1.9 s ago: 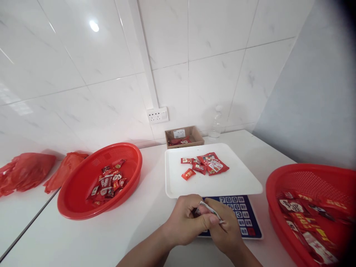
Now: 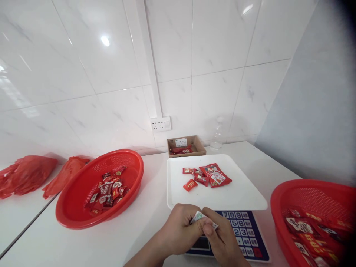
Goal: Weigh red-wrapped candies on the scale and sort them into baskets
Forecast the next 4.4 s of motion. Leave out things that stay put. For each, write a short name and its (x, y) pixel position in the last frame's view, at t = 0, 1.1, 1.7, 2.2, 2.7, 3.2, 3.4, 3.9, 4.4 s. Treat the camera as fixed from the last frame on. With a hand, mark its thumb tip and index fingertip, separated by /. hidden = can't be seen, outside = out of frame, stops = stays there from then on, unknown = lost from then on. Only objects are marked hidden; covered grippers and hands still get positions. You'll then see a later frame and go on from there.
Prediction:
white and red candy packet: (202, 219) (208, 215) (213, 227) (219, 232) (206, 205) (199, 205) (199, 206) (218, 219) (225, 228)
left hand: (214, 222)/(198, 233) (220, 227)/(204, 224) (233, 253)/(224, 212) (234, 257)/(225, 214) (200, 200)/(210, 201) (202, 203)/(201, 210) (203, 205)/(203, 212) (212, 214)/(206, 211) (224, 240)/(222, 212)
right hand: (203, 223)/(207, 235) (203, 216)/(204, 233) (210, 226)/(201, 242) unknown

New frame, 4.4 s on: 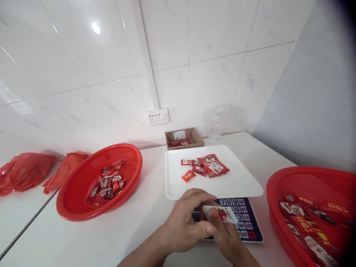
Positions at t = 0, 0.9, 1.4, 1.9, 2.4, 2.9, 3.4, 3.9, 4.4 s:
white and red candy packet: (221, 214) (215, 214) (216, 210) (209, 217) (214, 218) (212, 214) (205, 198) (206, 200) (202, 191)
left hand: (220, 226)/(219, 200) (210, 208)/(218, 212) (212, 212)/(218, 199) (239, 253)/(222, 209) (235, 244)/(225, 214) (233, 237)/(222, 207) (204, 198)/(209, 199) (201, 195)/(199, 209) (191, 190)/(195, 186)
right hand: (208, 207)/(203, 221) (201, 218)/(195, 205) (206, 211)/(201, 220) (207, 212)/(203, 226) (210, 215)/(205, 224) (211, 211)/(205, 224) (208, 201)/(202, 214) (204, 200)/(204, 217) (208, 190)/(204, 185)

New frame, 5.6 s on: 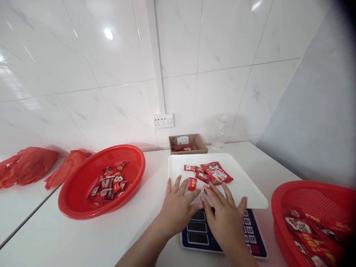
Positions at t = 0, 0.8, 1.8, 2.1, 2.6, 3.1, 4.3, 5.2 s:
orange-red candy packet: (192, 184) (197, 187) (211, 201) (209, 201) (217, 214) (211, 210) (206, 216) (207, 217)
left hand: (201, 205)/(200, 189) (197, 201)/(203, 196) (199, 203)/(208, 206) (204, 202)/(203, 210) (209, 207)/(205, 220) (207, 204)/(202, 216) (223, 226)/(202, 222) (217, 220)/(199, 226)
right hand: (204, 197)/(204, 187) (202, 201)/(198, 193) (213, 199)/(208, 207) (212, 203)/(207, 210) (208, 209)/(213, 225) (210, 205)/(212, 223) (204, 212)/(209, 230) (213, 220)/(207, 231)

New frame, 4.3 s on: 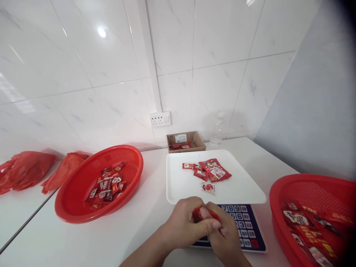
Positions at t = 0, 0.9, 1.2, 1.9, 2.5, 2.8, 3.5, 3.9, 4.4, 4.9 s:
orange-red candy packet: (205, 214) (206, 216) (205, 214) (213, 226) (214, 213) (197, 194) (194, 198) (192, 201) stops
left hand: (221, 224)/(201, 221) (215, 218)/(198, 225) (213, 214)/(198, 224) (239, 262)/(225, 210) (219, 218)/(218, 202) (198, 190)/(199, 188) (212, 194)/(206, 174) (215, 191)/(205, 165) (208, 172)/(199, 171) (146, 152)/(143, 153)
right hand: (203, 211)/(208, 228) (211, 218)/(206, 230) (209, 220)/(207, 230) (212, 221)/(205, 234) (220, 211)/(208, 225) (205, 205)/(198, 219) (190, 235)/(186, 245) (189, 236)/(183, 246) (186, 239)/(181, 249) (191, 237)/(183, 248)

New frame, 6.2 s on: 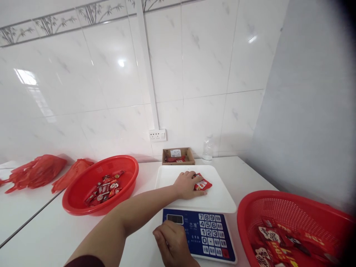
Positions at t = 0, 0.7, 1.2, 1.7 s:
large red snack packet: (202, 184) (190, 175) (126, 158) (105, 161)
left hand: (207, 195)/(203, 179) (193, 181)/(188, 171) (130, 160)/(126, 157) (111, 162)/(106, 160)

